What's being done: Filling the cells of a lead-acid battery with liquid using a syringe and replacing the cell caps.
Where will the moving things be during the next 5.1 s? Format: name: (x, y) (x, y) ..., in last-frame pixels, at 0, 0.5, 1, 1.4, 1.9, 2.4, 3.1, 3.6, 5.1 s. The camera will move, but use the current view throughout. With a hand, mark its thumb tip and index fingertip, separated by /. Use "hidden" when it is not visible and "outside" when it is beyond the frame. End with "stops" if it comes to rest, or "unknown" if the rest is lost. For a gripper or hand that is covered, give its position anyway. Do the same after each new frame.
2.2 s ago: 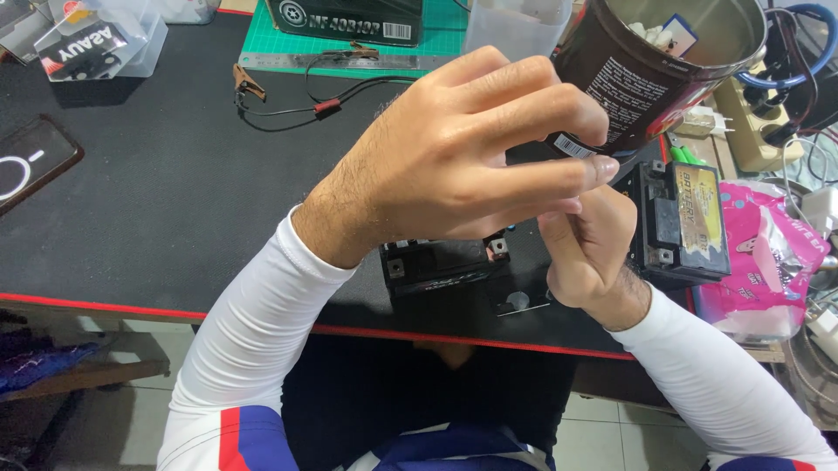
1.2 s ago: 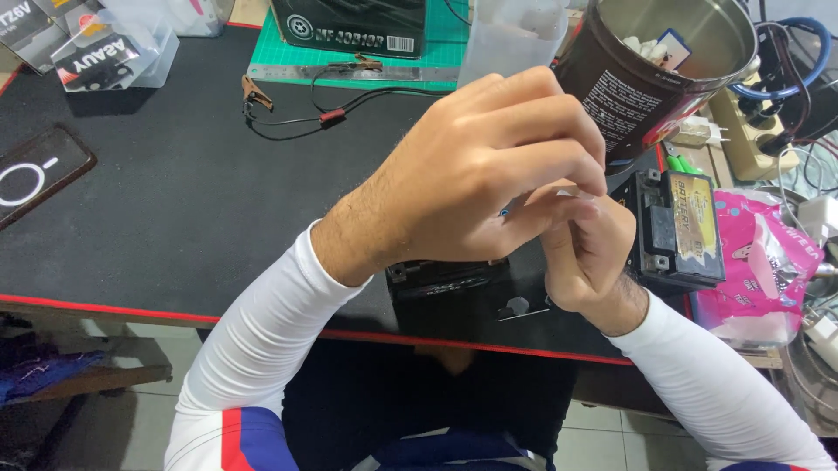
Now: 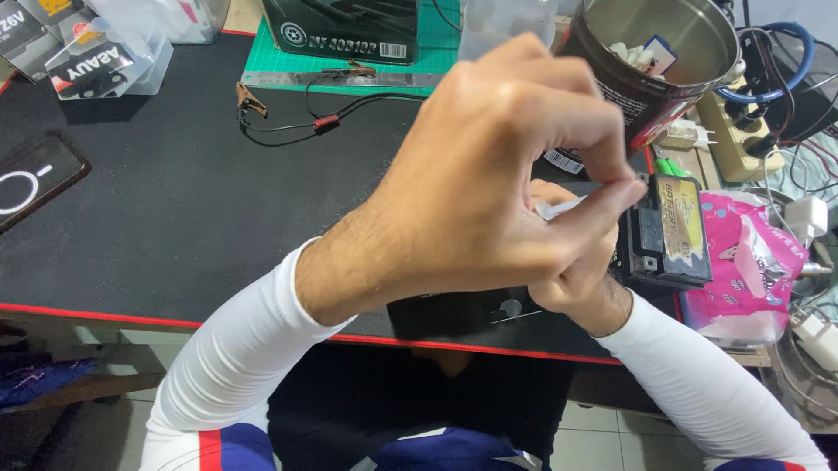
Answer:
left hand: (633, 187)/(608, 194) (631, 168)/(592, 170) (646, 158)/(602, 167) (603, 149)/(564, 178) (624, 138)/(593, 173) (630, 130)/(582, 181) (556, 163)/(536, 198) (574, 155)/(542, 199) (578, 141)/(540, 191)
right hand: (539, 236)/(536, 245) (548, 228)/(558, 249) (546, 228)/(550, 246) (548, 234)/(572, 256) (541, 226)/(562, 252) (544, 230)/(561, 257) (543, 225)/(553, 244) (547, 227)/(557, 246) (528, 237)/(533, 232)

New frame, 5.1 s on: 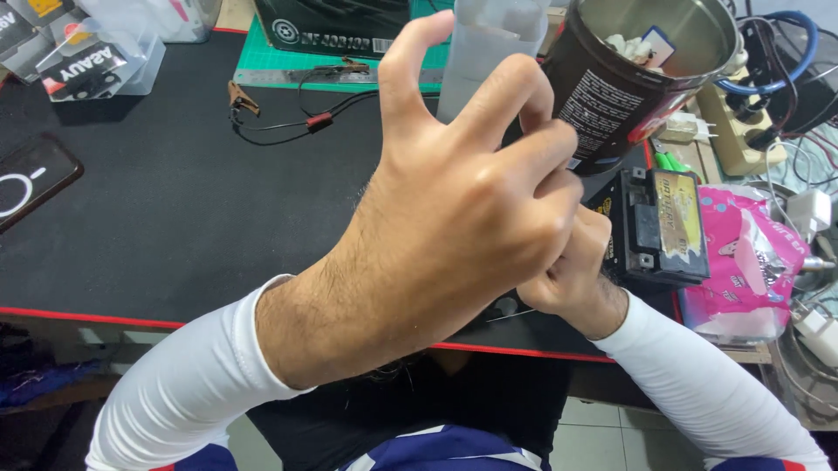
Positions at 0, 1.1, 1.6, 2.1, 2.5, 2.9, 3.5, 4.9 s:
thin clear plastic syringe: hidden (558, 222) (702, 55) (616, 6) outside outside outside outside
left hand: (561, 137)/(525, 189) (465, 192)/(440, 90) (413, 120)/(411, 44) unknown
right hand: (521, 234)/(526, 229) (568, 218)/(537, 218) (685, 43)/(691, 61) outside outside outside/(515, 11) outside outside

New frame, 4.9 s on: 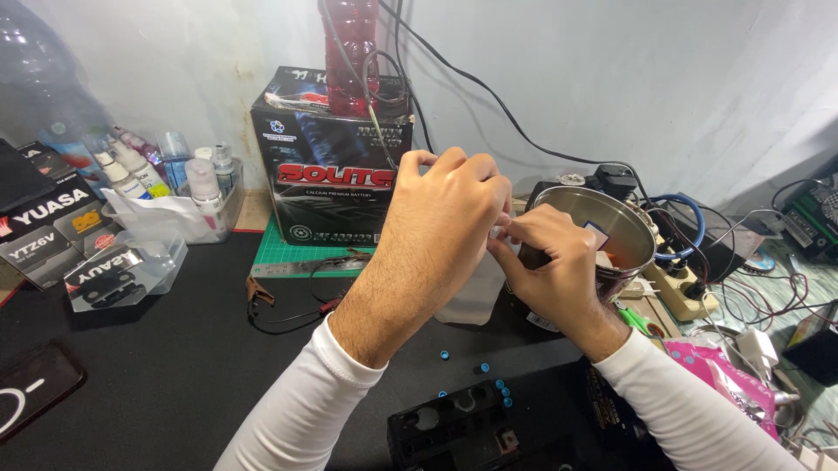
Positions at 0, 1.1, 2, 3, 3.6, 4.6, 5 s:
thin clear plastic syringe: (499, 229) (497, 228) (495, 223) (490, 227) (482, 223) stops
left hand: (486, 206)/(487, 217) (494, 195)/(491, 204) (498, 173)/(491, 191) (463, 175)/(487, 172) (454, 150)/(463, 155) (464, 155)/(474, 162) (465, 148)/(469, 153)
right hand: (490, 234)/(497, 236) (488, 233)/(499, 246) (488, 236)/(497, 241) (485, 236)/(493, 222) (480, 236)/(491, 210) (482, 237)/(490, 228) (480, 238)/(489, 226)

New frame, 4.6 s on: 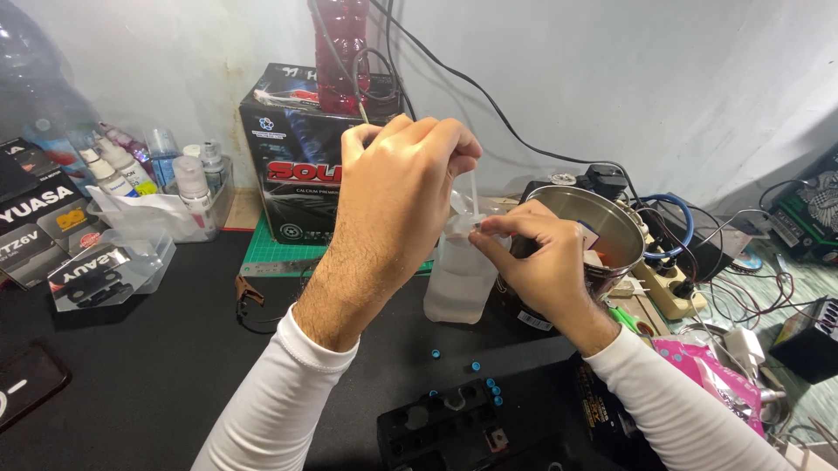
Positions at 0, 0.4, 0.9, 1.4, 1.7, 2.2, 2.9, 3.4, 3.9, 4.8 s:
thin clear plastic syringe: (475, 220) (475, 220) (475, 219) (478, 219) (519, 196) (554, 207) (435, 395) (426, 408) (432, 427) (438, 435)
left hand: (453, 153)/(463, 160) (455, 146)/(459, 151) (460, 144)/(458, 151) (477, 152)/(471, 145) (529, 182)/(510, 123) (393, 258)/(385, 234) (375, 299)/(352, 291) (393, 379)/(375, 378) outside/(385, 446) (403, 449)/(403, 457)
right hand: (472, 236)/(481, 227) (471, 237)/(480, 224) (472, 236)/(480, 222) (474, 235)/(483, 223) (502, 212)/(511, 208) (544, 215)/(552, 199) (426, 406)/(425, 395) (415, 422)/(420, 404) (418, 435)/(424, 423) (435, 434)/(524, 389)

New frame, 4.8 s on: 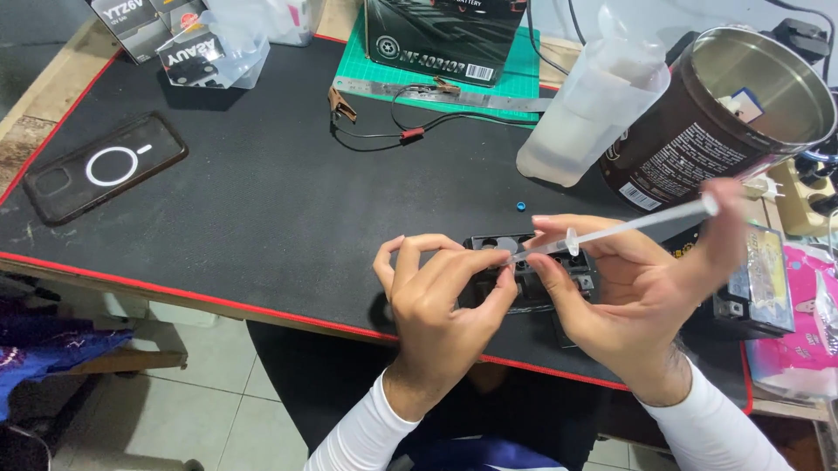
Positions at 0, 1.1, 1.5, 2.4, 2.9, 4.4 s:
right hand: (538, 253)/(704, 201) (546, 243)/(685, 195) (551, 240)/(670, 208) (559, 245)/(644, 221) (562, 245)/(623, 233) (594, 231)/(589, 231)

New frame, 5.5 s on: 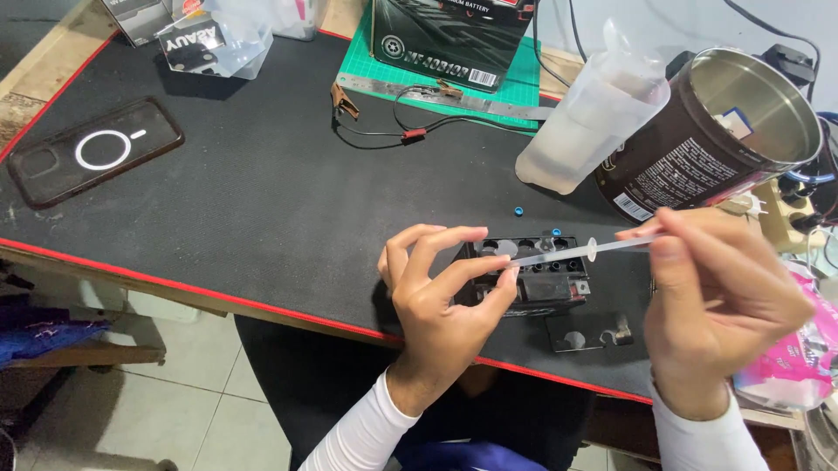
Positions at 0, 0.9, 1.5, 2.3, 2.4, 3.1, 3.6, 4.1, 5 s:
thin clear plastic syringe: (558, 255) (554, 256) (558, 257) (557, 255) (556, 256) (556, 255) (556, 256) (552, 253) (649, 238)
left hand: (507, 260)/(505, 267) (504, 262)/(502, 267) (504, 260)/(503, 268) (502, 259)/(501, 269) (502, 259)/(500, 268) (502, 259)/(498, 268) (503, 259)/(499, 271) (502, 260)/(500, 268) (497, 310)/(451, 230)
right hand: (661, 228)/(666, 213) (614, 235)/(615, 235) (743, 230)/(744, 220) (673, 227)/(675, 225) (686, 229)/(691, 221) (689, 220)/(693, 216) (720, 223)/(724, 214) (604, 236)/(607, 224) (653, 231)/(651, 215)

